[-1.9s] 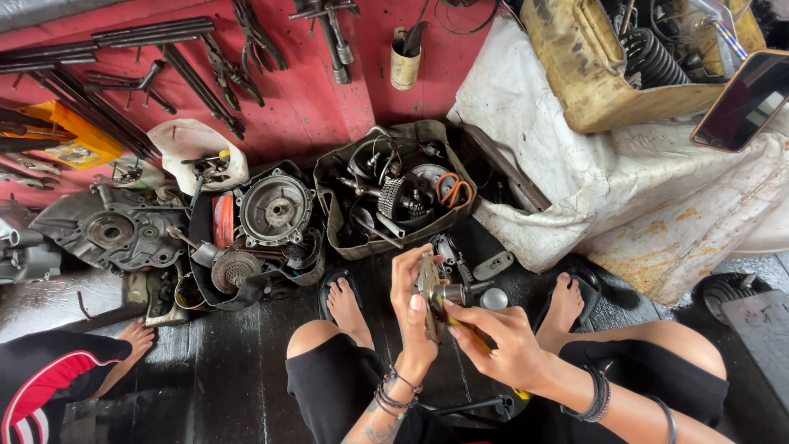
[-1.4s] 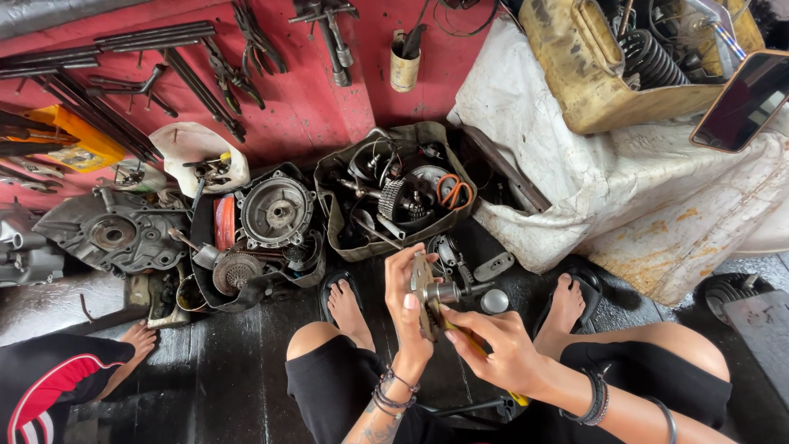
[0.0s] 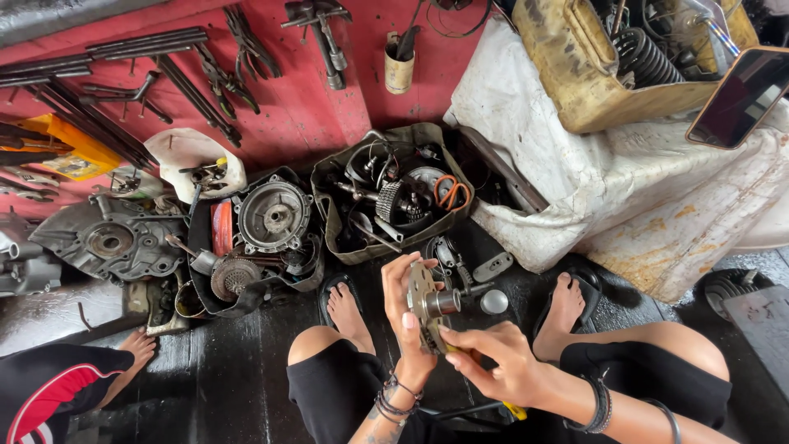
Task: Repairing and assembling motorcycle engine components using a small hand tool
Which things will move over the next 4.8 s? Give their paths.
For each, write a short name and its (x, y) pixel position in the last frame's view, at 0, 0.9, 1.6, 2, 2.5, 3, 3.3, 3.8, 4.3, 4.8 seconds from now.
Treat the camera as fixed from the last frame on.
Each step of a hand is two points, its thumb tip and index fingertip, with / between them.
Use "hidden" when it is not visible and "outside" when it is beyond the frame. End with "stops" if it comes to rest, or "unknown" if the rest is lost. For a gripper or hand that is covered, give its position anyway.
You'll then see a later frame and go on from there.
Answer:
yellow-handled wire brush: (477, 364) (473, 357) (474, 360) (476, 359) (477, 361) (474, 373) (474, 358) (477, 350) (481, 348) (497, 335)
left hand: (407, 313)/(420, 258) (400, 324)/(415, 261) (396, 326)/(412, 261) (400, 318)/(416, 259) (402, 323)/(411, 259) (394, 320)/(410, 260) (401, 310)/(416, 253) (410, 309)/(436, 259) (406, 305)/(428, 258) (411, 291)/(442, 257)
right hand: (452, 350)/(446, 332) (446, 347)/(440, 328) (448, 348)/(444, 332) (448, 345)/(443, 329) (449, 346)/(443, 330) (445, 355)/(440, 339) (449, 347)/(444, 327) (452, 338)/(447, 321) (451, 341)/(446, 326) (471, 337)/(463, 307)

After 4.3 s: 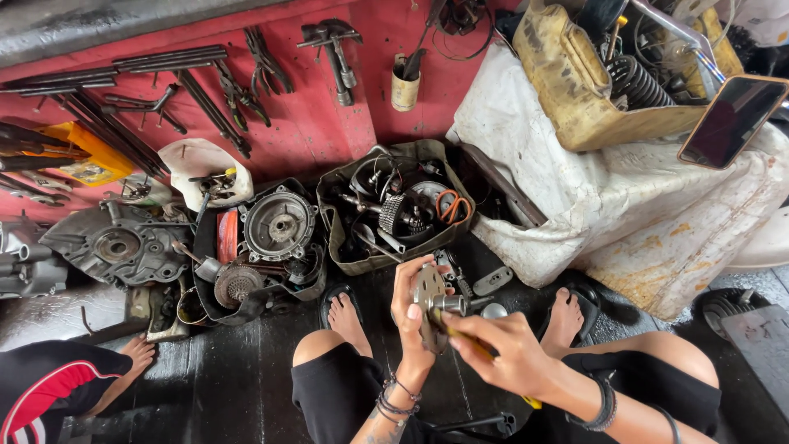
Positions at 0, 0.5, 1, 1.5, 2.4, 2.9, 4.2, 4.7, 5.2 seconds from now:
perforated metal clutch plate with hub: (434, 307) (438, 309) (452, 311) (482, 269) (489, 278) (480, 308) (462, 323) (460, 329) (454, 327)
yellow-handled wire brush: (482, 350) (498, 337) (498, 306) (525, 281) (536, 288) (538, 301) hidden hidden outside
left hand: (412, 304)/(433, 262) (416, 292)/(446, 262) (433, 292)/(458, 266) (428, 277)/(435, 257) (432, 278)/(440, 283) (438, 326)/(482, 274) (404, 355)/(481, 265) (400, 360)/(482, 267) (397, 351)/(483, 271)
right hand: (453, 343)/(448, 329) (473, 338)/(466, 309) (463, 329)/(471, 302) (487, 289)/(498, 273) (496, 291)/(508, 284) (485, 316)/(488, 295) unknown

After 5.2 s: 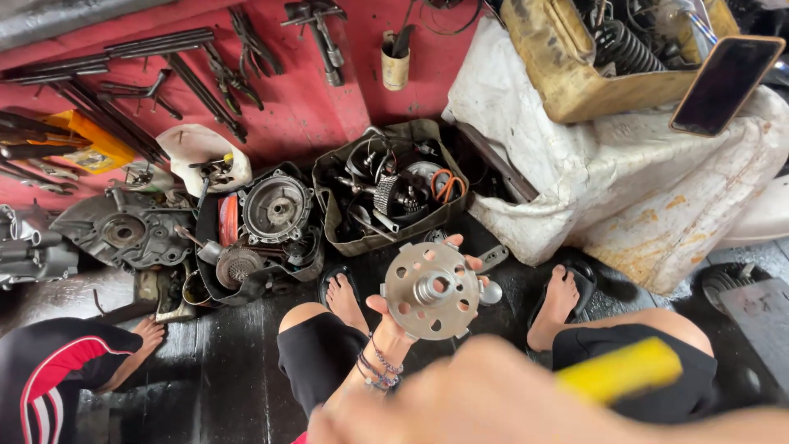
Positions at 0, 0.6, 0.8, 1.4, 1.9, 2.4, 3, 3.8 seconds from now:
perforated metal clutch plate with hub: (432, 290) (420, 263) (426, 259) (419, 263) (421, 259) (424, 265) stops
yellow-handled wire brush: (604, 376) (477, 294) (473, 286) (473, 304) (482, 289) (480, 299) (490, 299) (490, 301)
left hand: (376, 312)/(461, 237) (412, 290)/(418, 212) (421, 306)/(416, 210) (412, 312)/(406, 214) (423, 313)/(410, 211) (418, 320)/(415, 214) (421, 327)/(421, 216) (423, 327)/(418, 217)
right hand: (370, 435)/(381, 413) (466, 298)/(450, 284) (463, 289)/(449, 273) (458, 302)/(441, 296) (464, 293)/(450, 286) (463, 299)/(445, 292) (468, 302)/(450, 295) (472, 302)/(453, 293)

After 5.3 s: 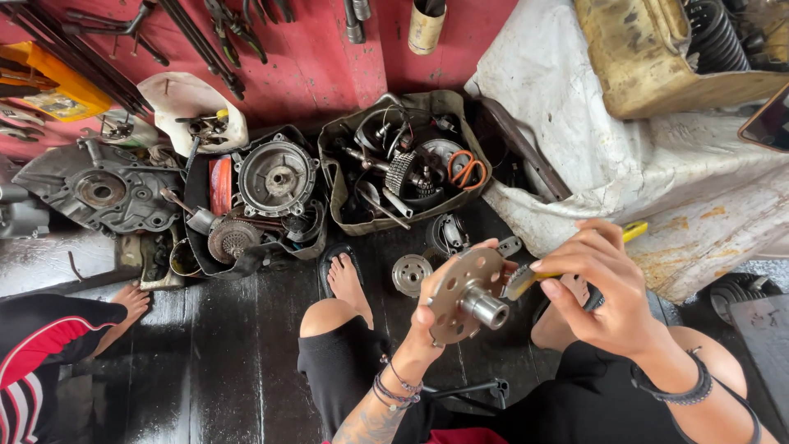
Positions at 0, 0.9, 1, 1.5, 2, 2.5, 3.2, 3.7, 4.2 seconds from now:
perforated metal clutch plate with hub: (469, 297) (503, 289) (500, 290) (504, 297) stops
yellow-handled wire brush: (573, 259) (591, 243) (599, 236) (609, 245) (614, 253) (598, 251) (609, 246) (618, 246) (619, 243)
left hand: (425, 312)/(494, 243) (490, 315)/(521, 251) (482, 316)/(521, 251) (486, 299)/(526, 264) stops
right hand: (547, 279)/(539, 273) (501, 311)/(531, 288) (495, 317)/(526, 290) (489, 323)/(518, 302) (490, 330)/(523, 310) (486, 332)/(515, 310) (491, 325)/(520, 306) (494, 319)/(523, 301) (500, 318)/(527, 300)

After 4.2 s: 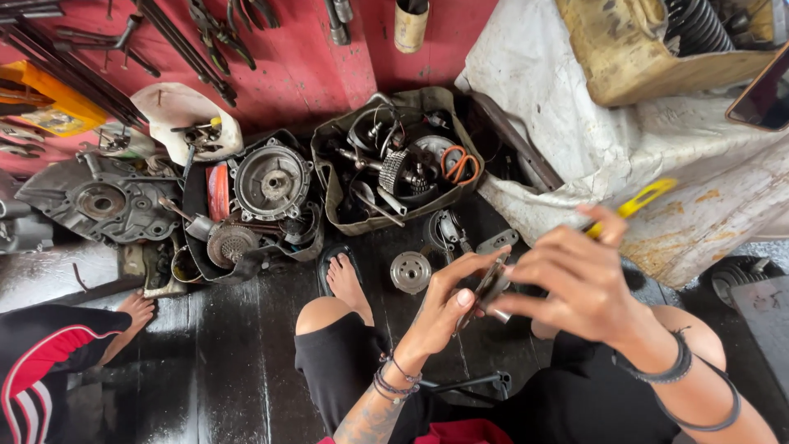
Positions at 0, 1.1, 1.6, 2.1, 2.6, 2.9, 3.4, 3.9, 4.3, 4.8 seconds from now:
yellow-handled wire brush: (594, 231) (550, 249) (550, 251) (556, 239) (545, 254) (541, 258) (546, 251) (552, 247) (546, 255) (558, 248)
left hand: (468, 294)/(508, 257) (441, 286)/(501, 248) (461, 316)/(504, 257) (450, 311)/(498, 253) (455, 315)/(498, 258) stops
right hand: (482, 309)/(508, 290) (507, 265)/(513, 260) (510, 282)/(520, 275) (514, 264)/(525, 256) (511, 276)/(518, 268) (508, 282)/(516, 273) (515, 272)/(519, 260) (514, 270)/(518, 264) (507, 274)/(511, 269) (514, 275)/(519, 268)

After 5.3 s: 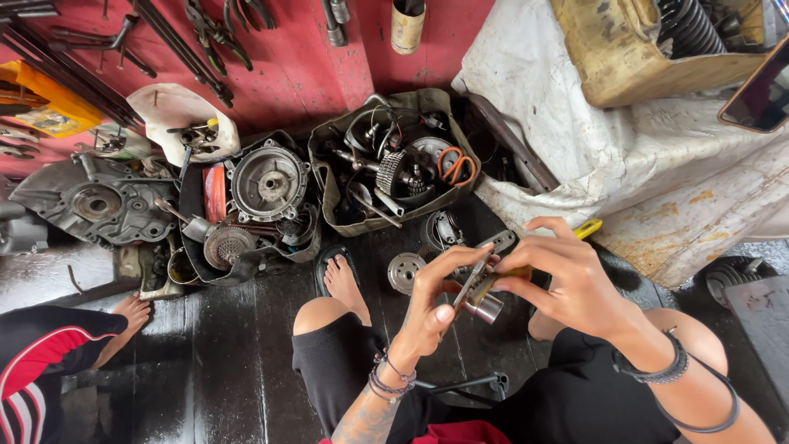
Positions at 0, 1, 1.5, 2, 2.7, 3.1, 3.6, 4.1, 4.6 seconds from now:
perforated metal clutch plate with hub: (476, 289) (481, 294) (475, 296) (473, 303) (475, 300) (462, 310) (470, 308) (469, 321) (469, 320)
yellow-handled wire brush: (535, 264) (549, 257) (541, 262) (547, 256) (527, 274) (525, 269) (523, 291) (534, 251) (530, 259)
left hand: (450, 315)/(493, 250) (451, 322)/(497, 256) (448, 316)/(494, 262) (441, 322)/(496, 264) (448, 332)/(491, 263) (426, 333)/(487, 269) (435, 347)/(485, 269) (434, 377)/(484, 278) (439, 379)/(482, 278)
right hand: (500, 276)/(499, 271) (506, 278)/(506, 271) (496, 288)/(506, 280) (505, 282)/(515, 275) (493, 290)/(500, 281) (494, 287)/(504, 278) (485, 307)/(510, 299) (497, 293)/(520, 253) (489, 308)/(516, 256)

